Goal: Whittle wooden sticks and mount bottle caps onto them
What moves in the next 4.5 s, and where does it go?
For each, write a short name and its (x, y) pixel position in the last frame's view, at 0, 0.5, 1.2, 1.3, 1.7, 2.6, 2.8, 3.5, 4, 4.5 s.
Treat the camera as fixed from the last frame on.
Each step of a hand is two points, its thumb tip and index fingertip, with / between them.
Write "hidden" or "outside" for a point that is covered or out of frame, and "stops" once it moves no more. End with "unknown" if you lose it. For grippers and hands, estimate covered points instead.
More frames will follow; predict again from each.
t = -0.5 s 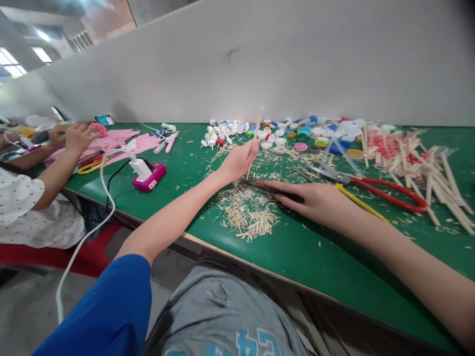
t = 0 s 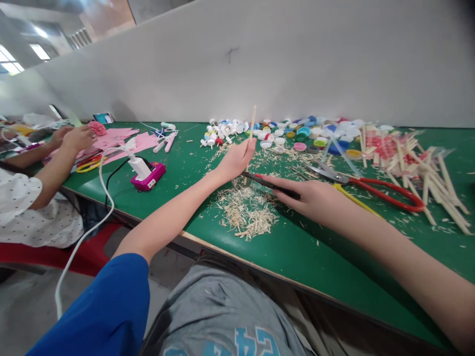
black and red utility knife: (272, 185) (274, 185) (275, 194) (274, 194) (275, 195) (275, 185) (275, 183) (272, 185) (269, 184) (273, 186)
right hand: (274, 193)/(264, 177) (278, 192)/(268, 178) (281, 201)/(264, 185) (283, 200)/(265, 186) (283, 200)/(264, 186) (280, 193)/(267, 177) (280, 191)/(270, 175) (276, 193)/(267, 178) (278, 191)/(260, 177) (279, 190)/(265, 178)

